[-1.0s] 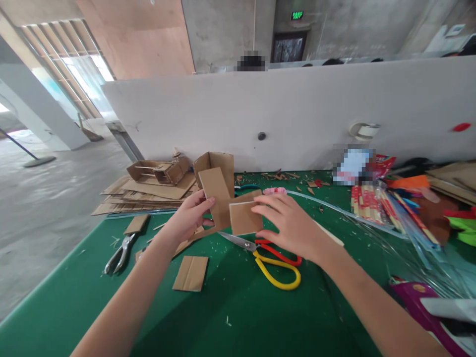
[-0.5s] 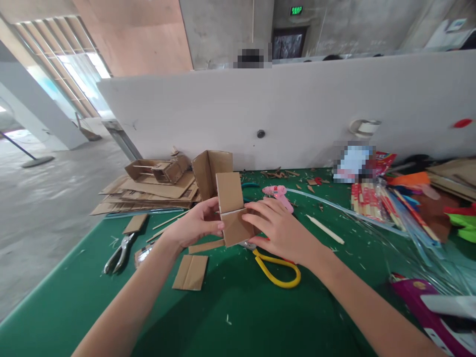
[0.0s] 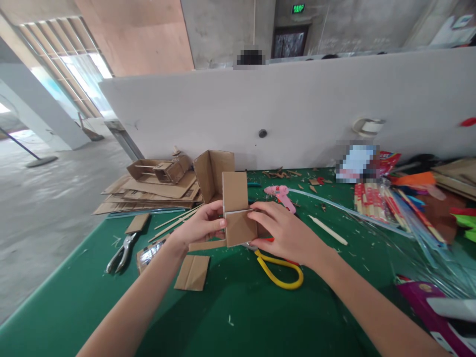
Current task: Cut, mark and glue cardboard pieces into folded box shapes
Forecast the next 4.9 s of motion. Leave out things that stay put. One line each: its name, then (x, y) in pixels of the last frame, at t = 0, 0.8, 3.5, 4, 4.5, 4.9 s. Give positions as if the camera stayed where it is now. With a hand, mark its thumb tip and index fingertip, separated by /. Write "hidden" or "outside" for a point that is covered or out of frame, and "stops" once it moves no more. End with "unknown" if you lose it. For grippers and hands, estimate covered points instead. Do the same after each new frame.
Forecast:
small cardboard squares: (241, 227) (244, 222) (243, 212) stops
notched cardboard offcut with thin tail: (236, 203) (239, 201) (136, 251) stops
long rectangular cardboard piece: hidden hidden (177, 239) (157, 209) (216, 252) (239, 278)
scissors with red and yellow handles: (265, 257) (265, 257) (256, 249) (260, 244) (270, 234) (273, 238)
left hand: (228, 223)/(238, 208) (226, 217)/(233, 204) (179, 235)/(179, 217) (155, 208)/(166, 191) (216, 233)/(213, 228) (230, 261)/(231, 242)
right hand: (253, 241)/(248, 218) (257, 239)/(249, 220) (257, 263)/(259, 245) (265, 252)/(261, 242) (273, 240)/(269, 232) (251, 222)/(247, 207)

